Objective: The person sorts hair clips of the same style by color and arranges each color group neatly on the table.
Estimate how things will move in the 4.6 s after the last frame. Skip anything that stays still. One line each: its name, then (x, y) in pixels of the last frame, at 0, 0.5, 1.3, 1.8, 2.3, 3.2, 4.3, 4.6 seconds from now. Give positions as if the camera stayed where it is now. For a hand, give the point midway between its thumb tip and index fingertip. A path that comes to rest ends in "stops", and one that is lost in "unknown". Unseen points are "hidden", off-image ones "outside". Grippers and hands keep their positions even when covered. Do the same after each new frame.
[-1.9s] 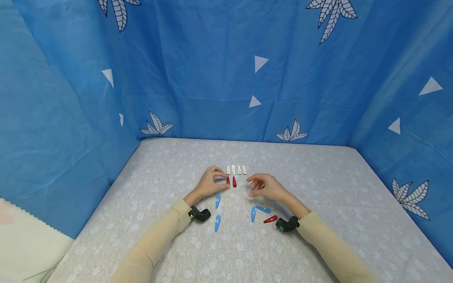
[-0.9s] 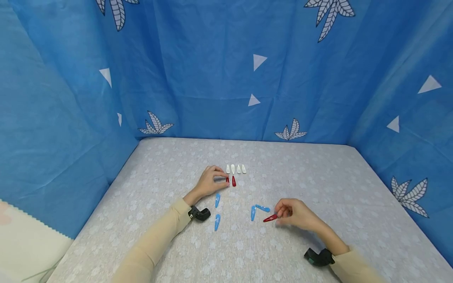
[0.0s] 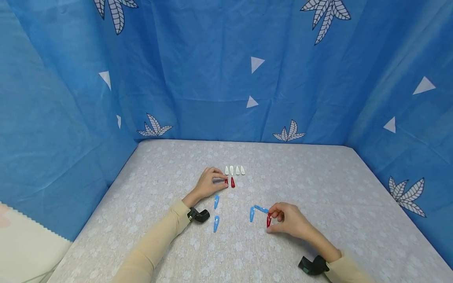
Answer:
red hair clip: (269, 221) (268, 220) (268, 218) (268, 201) (257, 184) (241, 178) stops
right hand: (268, 225) (268, 225) (267, 223) (266, 206) (257, 187) (240, 179) (237, 183) (237, 183)

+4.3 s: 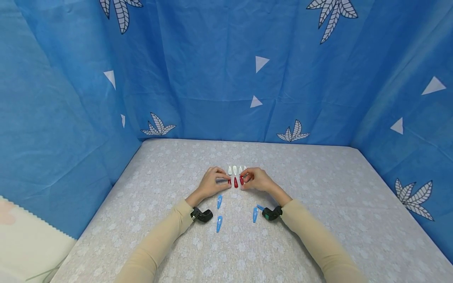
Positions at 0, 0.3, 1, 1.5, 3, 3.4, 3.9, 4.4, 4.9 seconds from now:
left hand: (230, 183) (230, 184) (230, 183) (230, 183) (221, 197) (221, 203) stops
right hand: (240, 183) (240, 183) (240, 184) (243, 185) (265, 205) (265, 209) (263, 212) stops

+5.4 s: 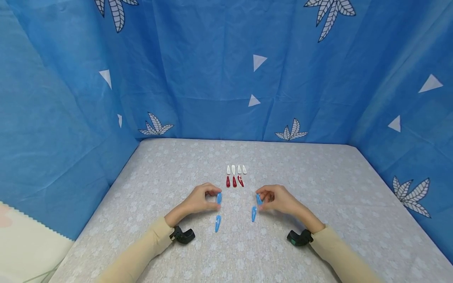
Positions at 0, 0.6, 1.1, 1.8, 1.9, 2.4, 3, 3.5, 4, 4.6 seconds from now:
blue hair clip: (219, 198) (228, 195) stops
blue hair clip: (259, 200) (239, 192) (236, 194) stops
left hand: (221, 201) (230, 198) stops
right hand: (257, 203) (237, 195) (233, 197) (233, 198) (233, 198) (233, 198) (233, 198) (233, 198) (235, 195) (249, 209)

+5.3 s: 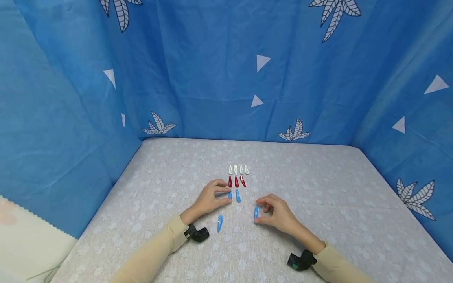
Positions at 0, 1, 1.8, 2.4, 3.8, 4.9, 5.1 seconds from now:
blue hair clip: (256, 213) (256, 214) (256, 214) (257, 210) (246, 191) stops
right hand: (255, 214) (254, 218) (254, 218) (255, 214) (245, 193) (243, 196) (243, 196)

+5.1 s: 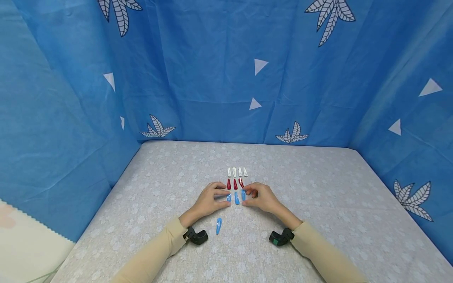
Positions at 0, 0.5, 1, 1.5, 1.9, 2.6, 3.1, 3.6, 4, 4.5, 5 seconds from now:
blue hair clip: (219, 226) (219, 226) (219, 226) (219, 226) (219, 226) (219, 226) (219, 226) (219, 226) (220, 227) (222, 226) (237, 210)
right hand: (242, 199) (243, 199) (242, 198) (236, 201) (221, 222) (217, 231) (216, 231) (217, 232) (218, 232) (221, 231) (235, 214)

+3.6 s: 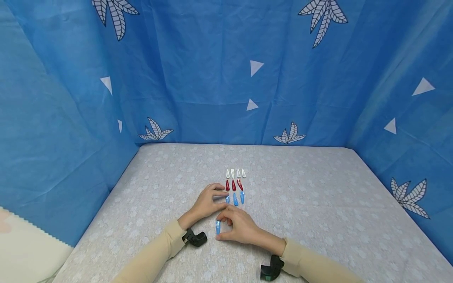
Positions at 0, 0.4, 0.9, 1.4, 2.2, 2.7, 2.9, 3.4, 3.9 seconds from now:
blue hair clip: (218, 227) (219, 228) (221, 227) (235, 211) (248, 194) (249, 195) (249, 196) (250, 197) hidden
right hand: (215, 233) (216, 233) (220, 232) (233, 215) (247, 196) (248, 198) stops

